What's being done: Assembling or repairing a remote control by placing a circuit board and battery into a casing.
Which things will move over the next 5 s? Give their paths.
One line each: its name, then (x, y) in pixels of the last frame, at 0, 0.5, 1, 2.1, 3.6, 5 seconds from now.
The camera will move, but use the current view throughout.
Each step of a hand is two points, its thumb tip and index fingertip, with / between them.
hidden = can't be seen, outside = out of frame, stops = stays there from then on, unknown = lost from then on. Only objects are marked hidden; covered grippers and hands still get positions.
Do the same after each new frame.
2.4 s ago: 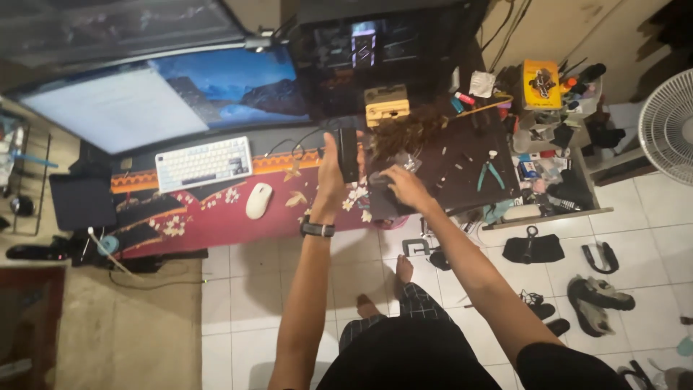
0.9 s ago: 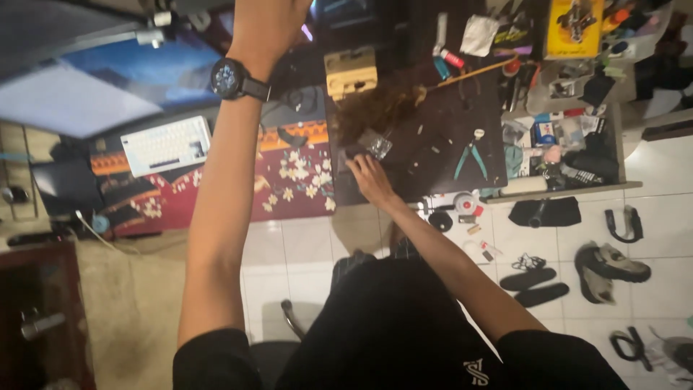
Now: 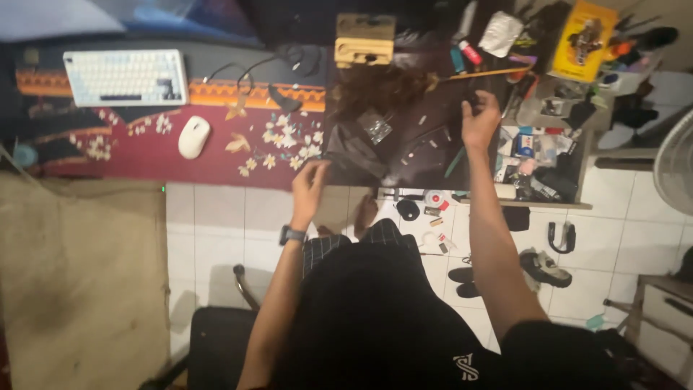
grey cleaning cloth: (355, 152) (355, 152) (334, 165) (58, 272) (63, 245) (79, 255)
small round black gadget: (321, 158) (330, 171) (260, 171) (62, 251) (78, 205) (67, 233)
left hand: (325, 167)/(329, 163) (340, 177)/(330, 158) (266, 181)/(253, 159) (28, 261)/(71, 219) (78, 217)/(82, 180) (45, 269)/(79, 196)
right hand: (459, 106)/(470, 94) (351, 172)/(352, 160) (343, 161)/(351, 145) (111, 271)/(66, 247) (119, 258)/(108, 226) (139, 251)/(104, 235)

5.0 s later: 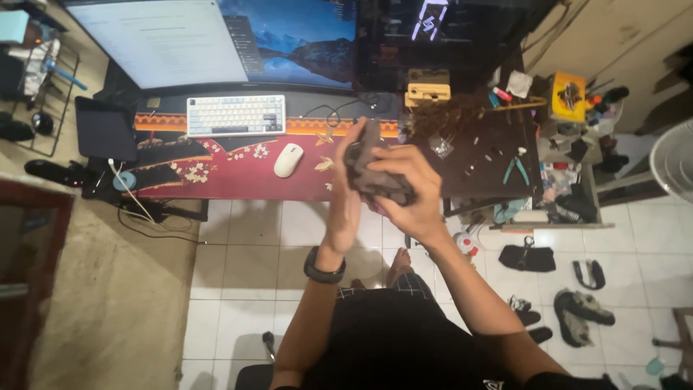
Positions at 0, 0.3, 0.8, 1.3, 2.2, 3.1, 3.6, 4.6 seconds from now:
grey cleaning cloth: (377, 168) (353, 175) (334, 199) (334, 223) (424, 189) (430, 161) (452, 168) (452, 168)
small round black gadget: (353, 158) (321, 170) hidden hidden (374, 104) outside hidden hidden
left hand: (345, 182)/(355, 133) (317, 186)/(327, 159) (298, 201)/(313, 182) (313, 221)/(323, 197) (387, 105)/(379, 89) outside (452, 112)/(444, 114) (534, 204)/(523, 208)
right hand: (375, 191)/(378, 162) (344, 195)/(348, 167) (325, 222)/(327, 185) (329, 233)/(324, 210) (432, 174)/(439, 169) (441, 163)/(449, 149) (515, 171)/(513, 168) (599, 142)/(596, 148)

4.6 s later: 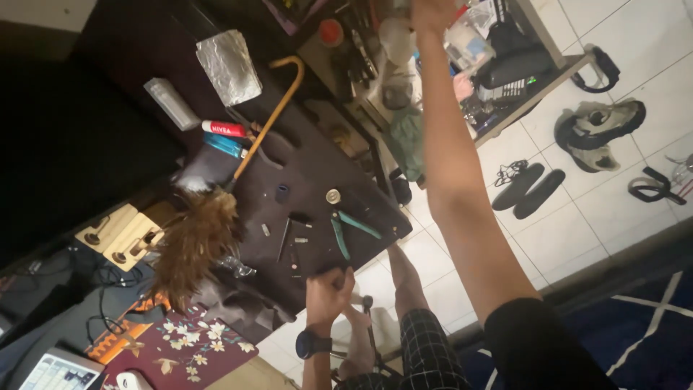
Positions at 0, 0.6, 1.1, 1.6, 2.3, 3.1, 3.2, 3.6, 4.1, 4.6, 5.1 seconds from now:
left hand: (351, 270)/(343, 284) (353, 270)/(345, 285) (350, 272)/(343, 286) (350, 270)/(343, 285) (215, 343)/(207, 331) outside outside outside outside outside outside
right hand: outside (443, 7)/(445, 5) outside unknown

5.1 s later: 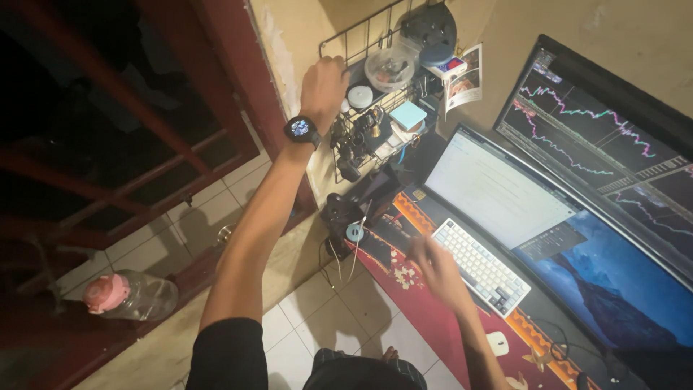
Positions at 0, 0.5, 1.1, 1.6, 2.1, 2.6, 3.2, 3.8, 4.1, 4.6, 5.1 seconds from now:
clear round plastic container: (390, 68) (390, 62) (375, 73) (388, 105) hidden hidden hidden hidden hidden hidden hidden
slim grey rectangular casing: (354, 74) (356, 70) (319, 66) (319, 191) outside outside outside outside outside outside outside
left hand: (346, 74)/(339, 73) (344, 76)/(345, 73) (310, 80)/(307, 75) (318, 213)/(316, 181) outside/(517, 386) outside outside outside outside outside outside
right hand: (418, 243)/(413, 240) (380, 88)/(403, 54) (369, 93)/(388, 68) (386, 132)/(423, 94) outside outside outside outside outside outside outside

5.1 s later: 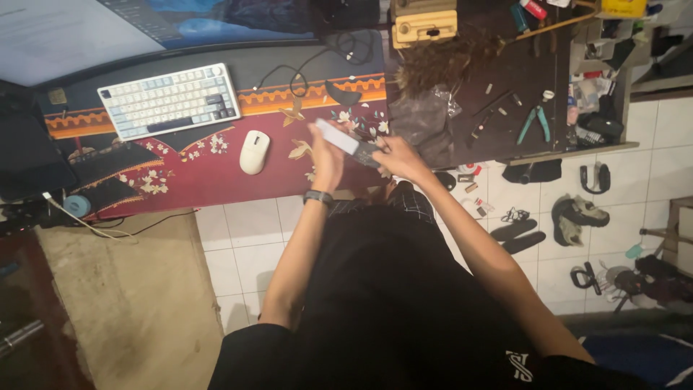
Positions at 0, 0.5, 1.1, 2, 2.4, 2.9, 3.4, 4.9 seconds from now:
slim grey rectangular casing: (338, 138) (314, 116) (356, 120) (359, 116) (362, 108) (363, 114) (358, 118) (327, 154)
black dotted insert panel: (368, 155) (372, 139) (378, 147) stops
left hand: (314, 125)/(337, 124) (312, 114)/(309, 95) (360, 123)/(360, 99) (366, 125)/(364, 96) (365, 120)/(365, 92) (366, 126)/(365, 97) (359, 133)/(358, 109) (329, 158)/(331, 147)
right hand: (377, 153)/(376, 151) (386, 144)/(396, 128) (378, 114)/(377, 106) (383, 102)/(387, 113) (382, 104)/(386, 104) (379, 107)/(383, 105) (374, 111)/(378, 111) (349, 147)/(350, 143)

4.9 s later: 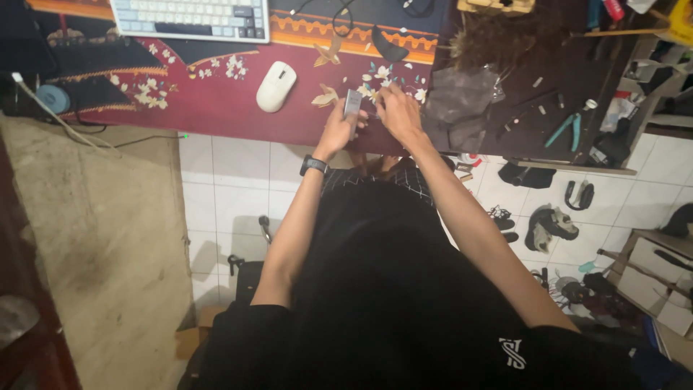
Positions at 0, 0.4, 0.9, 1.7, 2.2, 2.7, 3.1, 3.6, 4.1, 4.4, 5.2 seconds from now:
slim grey rectangular casing: (352, 107) (345, 118) (353, 114) (317, 110) (318, 118) (342, 124) (389, 132) (450, 144) (509, 162) (524, 170) (540, 187)
small dark cylindrical part: (512, 124) (512, 124) (512, 124) (512, 124) (512, 124) (512, 124) (526, 119) (549, 120) (571, 154) (583, 168) (579, 183)
left hand: (353, 112)/(357, 101) (341, 109)/(352, 106) (348, 105)/(359, 106) (307, 99)/(323, 96) (306, 109)/(322, 101) (346, 123)/(347, 107) (392, 131)/(392, 115) (446, 140)/(452, 124) (498, 155)/(513, 135) (509, 165)/(530, 143) (543, 194)/(542, 157)
right hand: (379, 104)/(380, 101) (374, 93)/(374, 88) (358, 114)/(358, 91) (349, 116)/(351, 104) (400, 75)/(386, 57) (479, 85)/(483, 77) (523, 116)/(539, 119) (536, 128)/(542, 121) (567, 163)/(570, 143) (577, 174)/(597, 155) (573, 181)/(580, 182)

